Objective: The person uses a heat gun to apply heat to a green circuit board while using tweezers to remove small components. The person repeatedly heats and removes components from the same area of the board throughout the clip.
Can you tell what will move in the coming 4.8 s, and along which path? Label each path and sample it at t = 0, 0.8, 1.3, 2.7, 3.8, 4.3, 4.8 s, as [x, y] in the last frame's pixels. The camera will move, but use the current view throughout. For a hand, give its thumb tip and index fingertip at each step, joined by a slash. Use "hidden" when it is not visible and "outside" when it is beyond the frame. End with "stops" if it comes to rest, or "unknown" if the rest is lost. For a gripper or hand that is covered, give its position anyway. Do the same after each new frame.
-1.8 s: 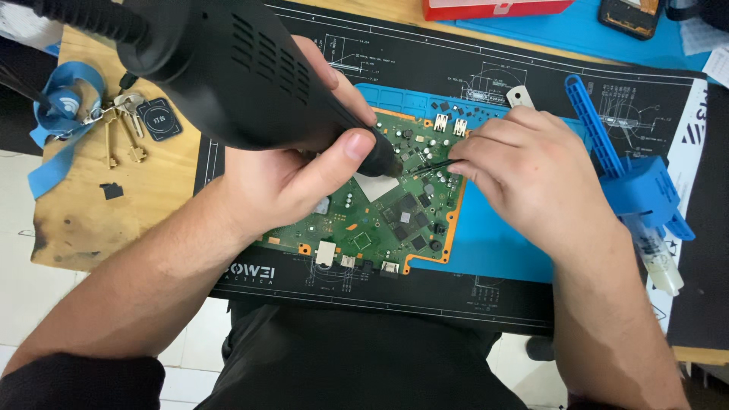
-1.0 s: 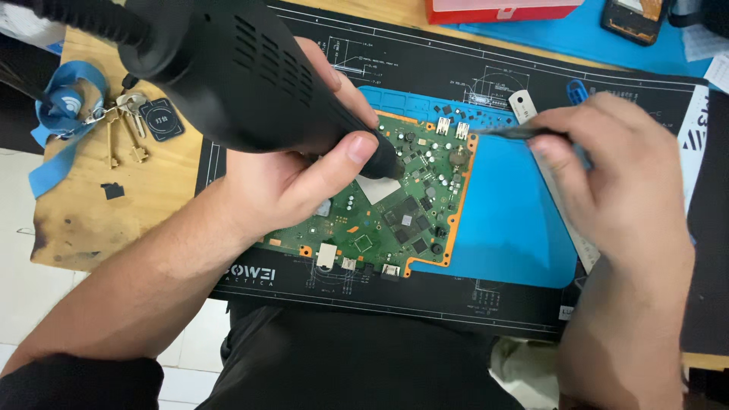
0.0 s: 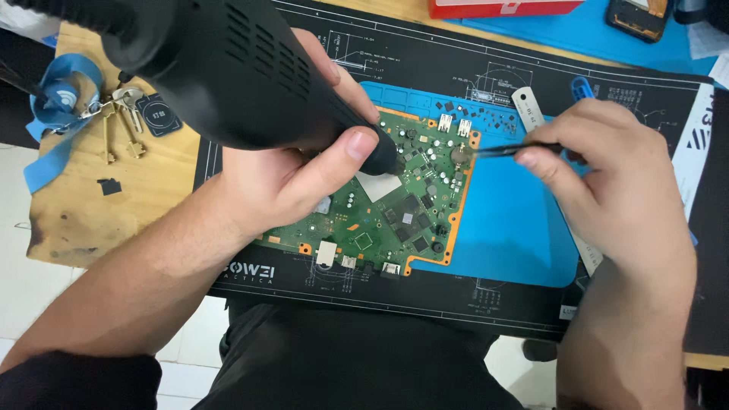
black heat gun: [251, 82] [248, 87] [247, 89] [257, 92] [258, 92] [259, 93] [243, 103]
black tweezers: [515, 149] [456, 165] stops
left hand: [370, 137]/[343, 84] [369, 142]/[342, 83] [370, 146]/[343, 88] [378, 145]/[354, 91] [379, 146]/[356, 91] [388, 158]/[353, 87] [384, 195]/[344, 95]
right hand: [521, 162]/[524, 154] [468, 171]/[467, 161] [462, 171]/[466, 161] stops

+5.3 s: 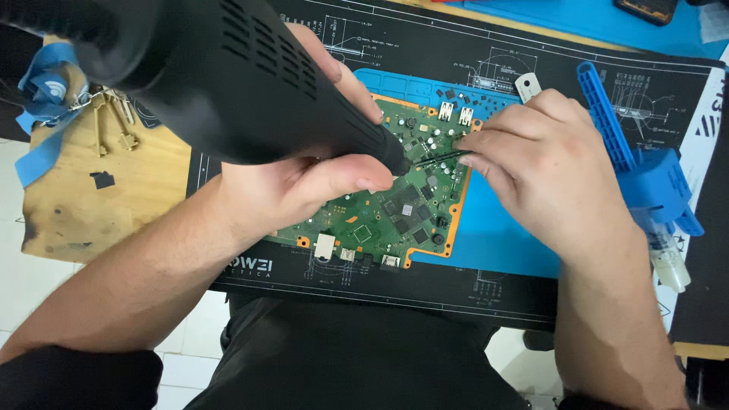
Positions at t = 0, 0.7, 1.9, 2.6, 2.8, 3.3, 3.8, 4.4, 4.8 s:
black tweezers: [451, 155] [652, 60] [493, 146] [489, 148] [496, 147] [487, 147] [484, 155] [474, 152] [469, 153]
left hand: [388, 182]/[341, 78] [387, 179]/[341, 78] [392, 178]/[354, 83] [390, 173]/[366, 102] [389, 174]/[374, 122] [392, 170]/[351, 77] [390, 171]/[348, 75] [391, 173]/[350, 76] [389, 171]/[374, 123]
right hand: [461, 159]/[464, 152] [671, 97]/[627, 117] [501, 165]/[497, 147] [503, 163]/[498, 152] [497, 170]/[506, 150] [504, 166]/[497, 138] [502, 169]/[503, 155] [491, 160]/[494, 149] [487, 159]/[488, 147]

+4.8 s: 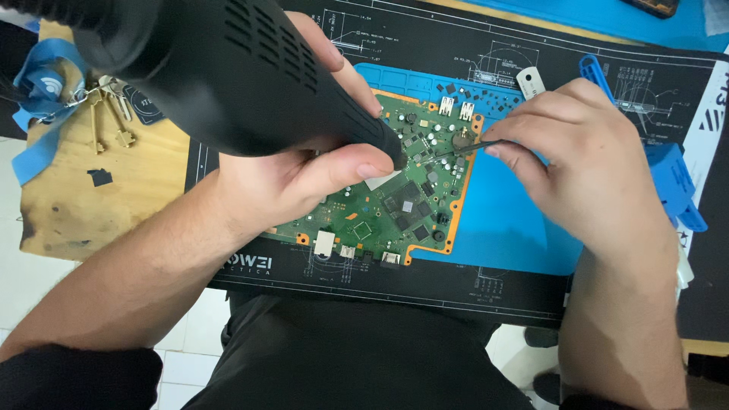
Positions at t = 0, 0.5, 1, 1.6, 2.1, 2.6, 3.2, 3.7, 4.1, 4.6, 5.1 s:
black tweezers: [469, 148] [464, 148] [461, 148] [458, 148] [475, 137] [486, 87] [471, 83] [486, 121] [459, 147] stops
left hand: [388, 166]/[373, 118] [389, 170]/[346, 69] [390, 168]/[349, 68] [390, 170]/[341, 68] [389, 169]/[349, 71] [390, 166]/[372, 117] [390, 167]/[348, 69] [391, 161]/[369, 105] [388, 164]/[344, 69] [391, 165]/[354, 74] [392, 164]/[349, 68]
right hand: [488, 154]/[489, 142] [479, 156]/[479, 146] [473, 155]/[472, 146] [470, 157]/[470, 145] [486, 145]/[484, 133] [504, 96]/[511, 85] [487, 91]/[491, 80] [484, 135]/[491, 121] [471, 157]/[468, 145] stops

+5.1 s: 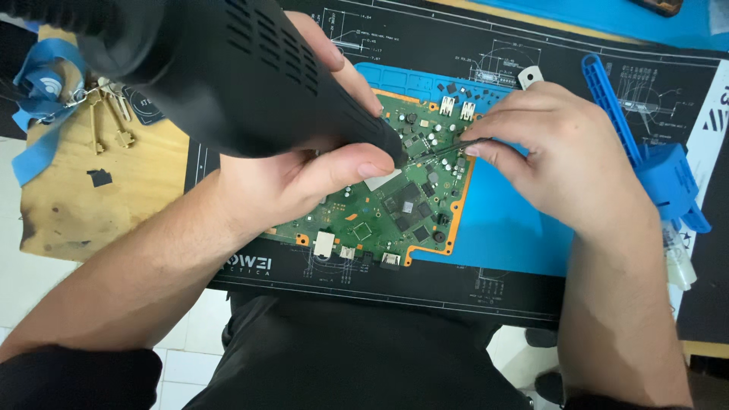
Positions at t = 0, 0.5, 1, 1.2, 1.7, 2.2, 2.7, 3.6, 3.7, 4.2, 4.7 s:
black heat gun: [243, 82] [240, 80] [221, 83] [221, 80] [218, 77] [206, 74] [205, 77] [201, 80] stops
black tweezers: [457, 146] [458, 145] [477, 81] [466, 82] [483, 82] [455, 145] [455, 144] [475, 81] [470, 80] stops
left hand: [391, 164]/[348, 67] [390, 167]/[345, 65] [380, 164]/[330, 65] [379, 166]/[335, 67] [378, 156]/[337, 62] [365, 153]/[327, 61] [370, 153]/[328, 59] [367, 153]/[324, 63] [367, 153]/[317, 59] [370, 150]/[328, 63] [368, 156]/[326, 61]
right hand: [469, 153]/[468, 144] [468, 152]/[469, 142] [487, 89]/[495, 79] [479, 90]/[484, 78] [494, 91]/[500, 74] [468, 154]/[469, 143] [468, 154]/[467, 143] [488, 89]/[492, 77] [484, 87]/[485, 79] [483, 89]/[487, 77] [480, 92]/[485, 74]

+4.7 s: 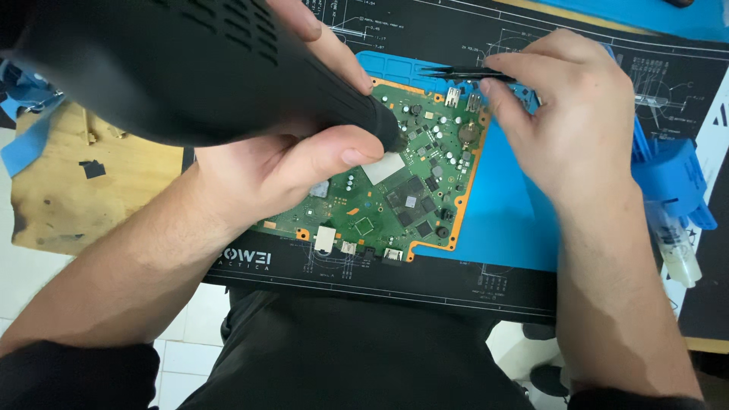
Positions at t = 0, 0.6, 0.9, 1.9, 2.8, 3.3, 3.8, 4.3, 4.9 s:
black heat gun: [196, 71] [198, 69] [198, 70] [197, 68] [217, 71] [223, 74] [227, 74] [222, 69] [205, 69]
black tweezers: [474, 73] [471, 79] [474, 79] [456, 143] [455, 142] [455, 141] [455, 141] [457, 140] [487, 70]
left hand: [374, 149]/[331, 47] [374, 148]/[327, 46] [376, 153]/[327, 41] [373, 151]/[328, 46] [383, 157]/[342, 53] [386, 160]/[349, 59] [390, 161]/[355, 62] [391, 152]/[348, 56] [379, 150]/[333, 45]
right hand: [487, 84]/[493, 64] [489, 89]/[492, 68] [492, 89]/[495, 70] [468, 154]/[474, 137] [468, 150]/[474, 137] [468, 149]/[473, 138] [467, 149]/[475, 136] [467, 148]/[475, 136] [494, 78]/[510, 65]

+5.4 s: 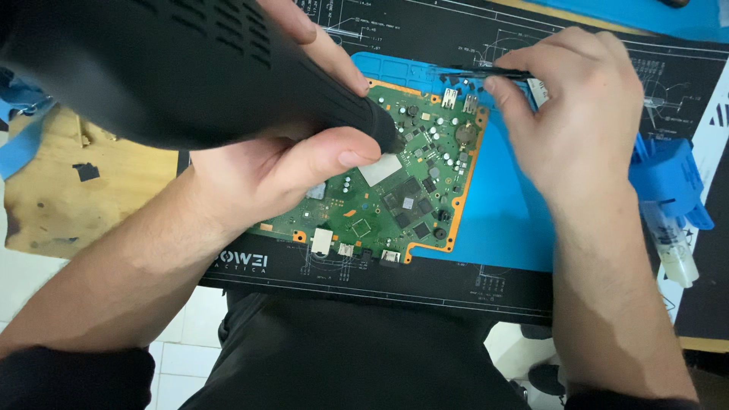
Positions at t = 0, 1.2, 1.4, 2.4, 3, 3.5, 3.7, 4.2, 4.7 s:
black heat gun: [191, 73] [187, 72] [194, 72] [195, 75] [204, 74] [213, 78] [213, 79] stops
black tweezers: [484, 72] [498, 105] [461, 133] [453, 135] [453, 135] [452, 137] [452, 136] [536, 98] [553, 105]
left hand: [370, 151]/[321, 48] [371, 153]/[327, 50] [375, 151]/[333, 52] [377, 152]/[335, 53] [382, 153]/[341, 55] [386, 159]/[342, 61] [386, 157]/[342, 58] [381, 157]/[333, 52] [384, 157]/[341, 58]
right hand: [489, 81]/[505, 66] [485, 116]/[501, 101] [469, 144]/[479, 130] [461, 146]/[469, 133] [461, 144]/[468, 132] [461, 144]/[469, 130] [460, 143]/[470, 132] [537, 114]/[543, 97] [542, 127]/[562, 98]

